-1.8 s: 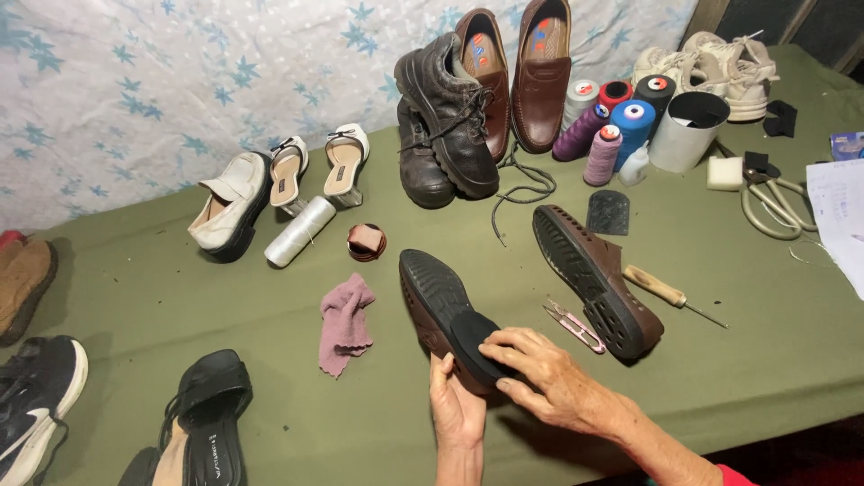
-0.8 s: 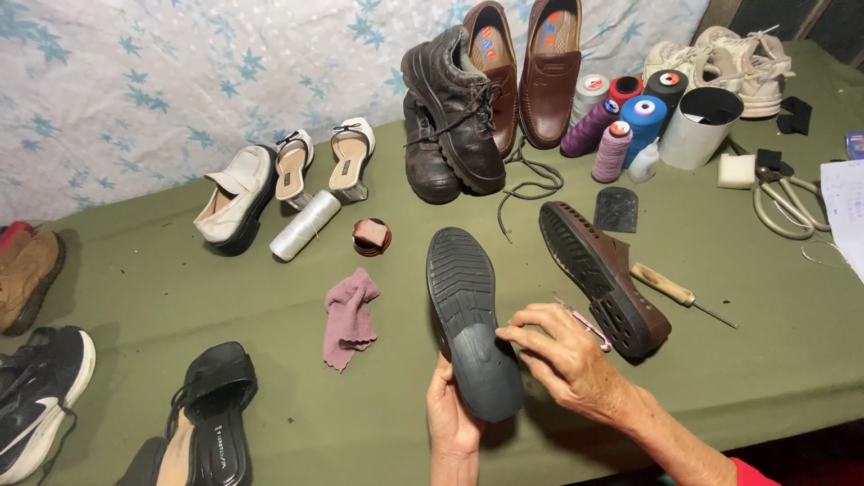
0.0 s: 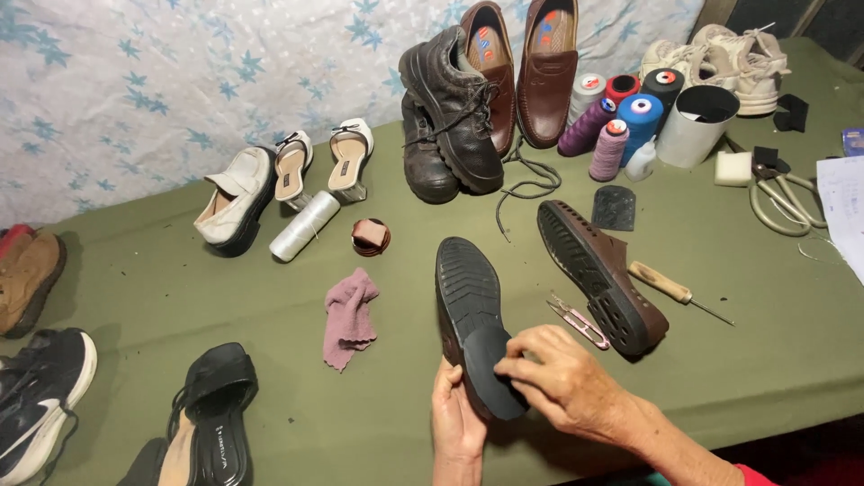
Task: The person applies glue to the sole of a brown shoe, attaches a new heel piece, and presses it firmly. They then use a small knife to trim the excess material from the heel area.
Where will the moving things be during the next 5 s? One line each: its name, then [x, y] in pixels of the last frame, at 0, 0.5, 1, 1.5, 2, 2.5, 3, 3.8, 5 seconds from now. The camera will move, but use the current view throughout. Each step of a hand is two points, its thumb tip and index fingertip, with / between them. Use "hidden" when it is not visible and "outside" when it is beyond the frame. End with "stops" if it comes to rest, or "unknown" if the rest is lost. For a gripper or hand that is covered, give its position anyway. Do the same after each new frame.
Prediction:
brown loafer with black sole: [475, 324] [471, 330] [471, 327] [471, 324] [471, 327] [472, 325] [474, 325] [471, 323] [456, 323]
black rubber heel piece: [491, 370] [486, 364] [485, 353] [479, 363] [479, 360] [481, 362] [486, 364] [494, 362] [454, 376]
left hand: [464, 366]/[465, 334] [459, 367]/[459, 337] [460, 366]/[459, 337] [458, 362]/[459, 343] [460, 361]/[460, 342] [461, 363]/[461, 340] [463, 363]/[460, 342] [459, 368]/[467, 357] [430, 376]/[442, 356]
right hand: [515, 376]/[499, 369] [501, 409]/[500, 373] [516, 380]/[503, 371] [505, 396]/[492, 372] [502, 395]/[491, 367] [504, 405]/[489, 375] [509, 390]/[503, 377] [514, 391]/[505, 382] [550, 347]/[537, 337]

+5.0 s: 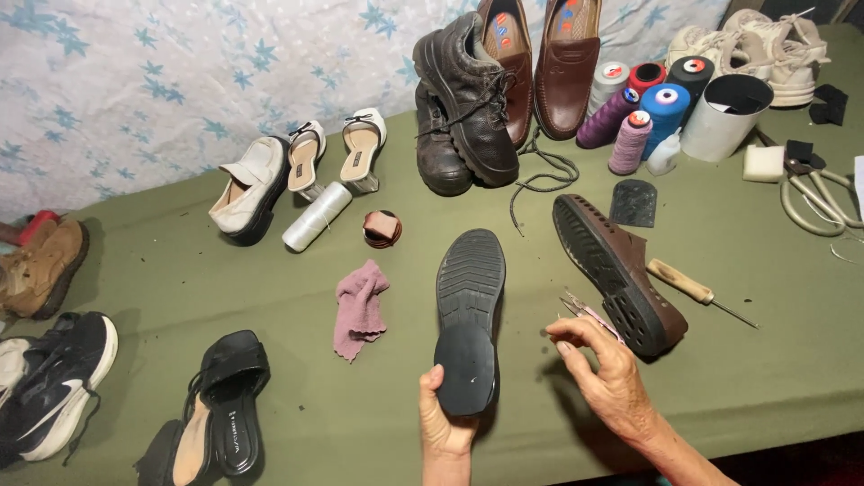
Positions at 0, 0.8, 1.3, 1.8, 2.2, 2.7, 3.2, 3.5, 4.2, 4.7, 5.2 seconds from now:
brown loafer with black sole: [468, 316] [480, 312] [480, 313] [483, 292] [491, 251] [493, 251] [500, 262] [493, 267] [497, 269] [487, 281] [427, 284]
black rubber heel piece: [464, 370] [493, 356] [496, 354] [517, 320] [520, 268] [507, 278] [515, 307] [503, 312] [505, 299] [548, 243] [525, 309]
left hand: [440, 369]/[453, 349] [482, 355]/[471, 339] [450, 343]/[479, 325] [480, 323]/[485, 307] [479, 276]/[487, 262] [472, 278]/[487, 266] [480, 291]/[487, 284] [471, 298]/[489, 284] [477, 299]/[501, 289] [461, 309]/[472, 298] [410, 323]/[415, 312]
right hand: [564, 345]/[551, 335] [513, 385]/[501, 366] [504, 397]/[505, 365] [528, 354]/[532, 336] [541, 288]/[536, 288] [531, 300]/[516, 283] [541, 298]/[510, 287] [576, 273]/[548, 260] [530, 325]/[527, 316] [587, 216]/[576, 230] [537, 270]/[554, 290]

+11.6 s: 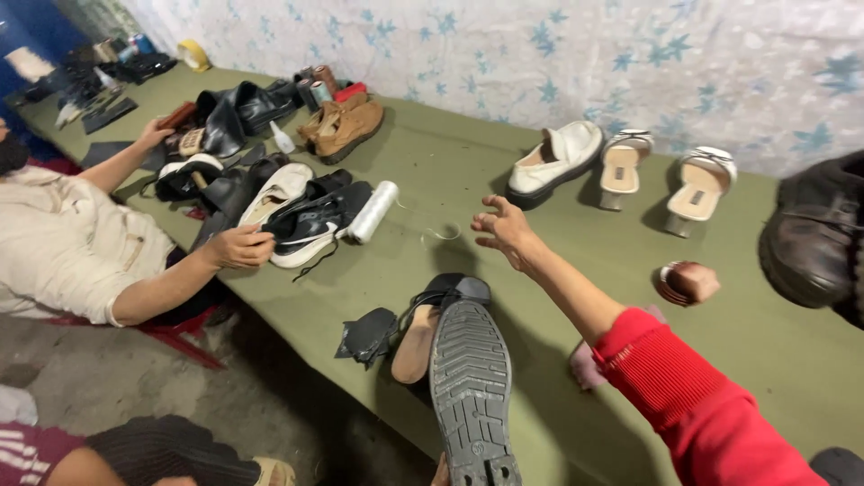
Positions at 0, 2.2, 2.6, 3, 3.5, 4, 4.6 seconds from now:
brown loafer with black sole: hidden hidden hidden [804, 427] outside outside outside
right hand: [481, 219]/[481, 205] outside outside outside outside outside outside

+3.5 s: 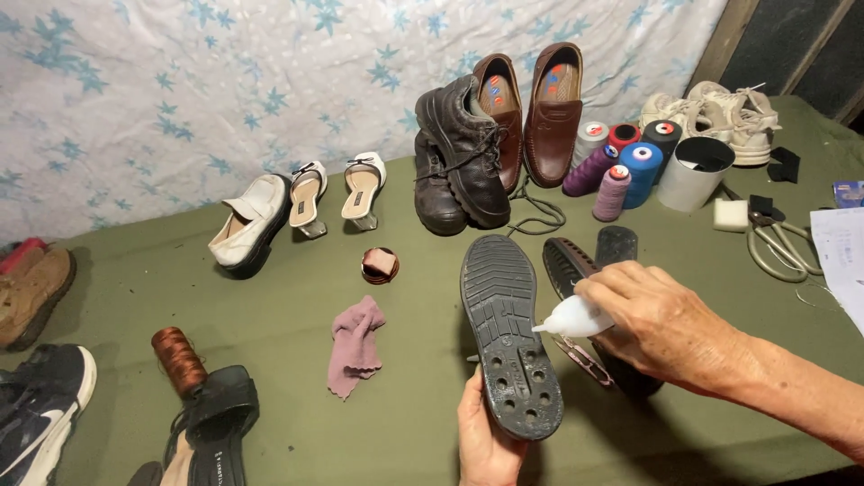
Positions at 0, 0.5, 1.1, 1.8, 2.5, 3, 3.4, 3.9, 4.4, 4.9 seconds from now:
brown loafer with black sole: [509, 336] [500, 341] [506, 345] [508, 348] [502, 346] [498, 310] [494, 294] [497, 298] [485, 297] [489, 302]
small white glue bottle: [575, 319] [560, 339] [538, 354] [530, 361] [527, 357] [522, 304] [511, 284] [515, 285] [543, 291] [540, 292]
left hand: [485, 366]/[508, 350] [473, 373]/[497, 357] [475, 376]/[495, 358] [478, 379]/[489, 366] [472, 379]/[488, 363] [469, 340]/[490, 322] [467, 321]/[480, 310] [468, 327]/[483, 312] [461, 330]/[481, 312] [461, 335]/[485, 317]
right hand: [588, 330]/[583, 298] [587, 323]/[574, 315] [571, 331]/[555, 319] [563, 329]/[549, 325] [560, 322]/[539, 311] [557, 272]/[544, 269] [544, 253]/[533, 254] [552, 253]/[538, 252] [572, 254]/[572, 259] [571, 258]/[567, 261]

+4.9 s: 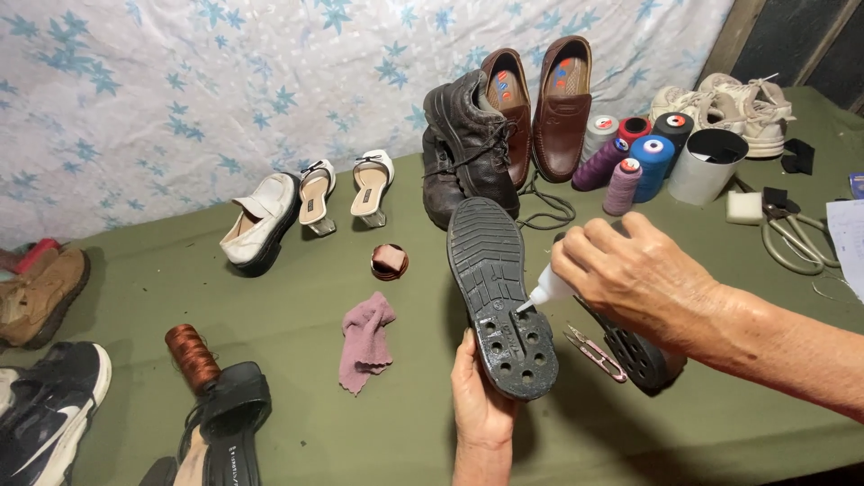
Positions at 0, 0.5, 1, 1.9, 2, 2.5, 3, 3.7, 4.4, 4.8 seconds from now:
brown loafer with black sole: [498, 297] [494, 295] [497, 295] [489, 295] [491, 294] [485, 295] stops
small white glue bottle: [551, 285] [560, 288] [551, 300] [561, 309] [556, 310] [558, 318] [561, 331] [556, 331] [550, 337] [532, 331]
right hand: [582, 250]/[578, 254] [591, 252]/[591, 258] [587, 267]/[574, 263] [595, 273]/[590, 272] [589, 273]/[586, 272] [586, 282]/[583, 278] [590, 296]/[587, 293] [579, 301]/[581, 286] [592, 308]/[572, 292] [572, 296]/[556, 285]

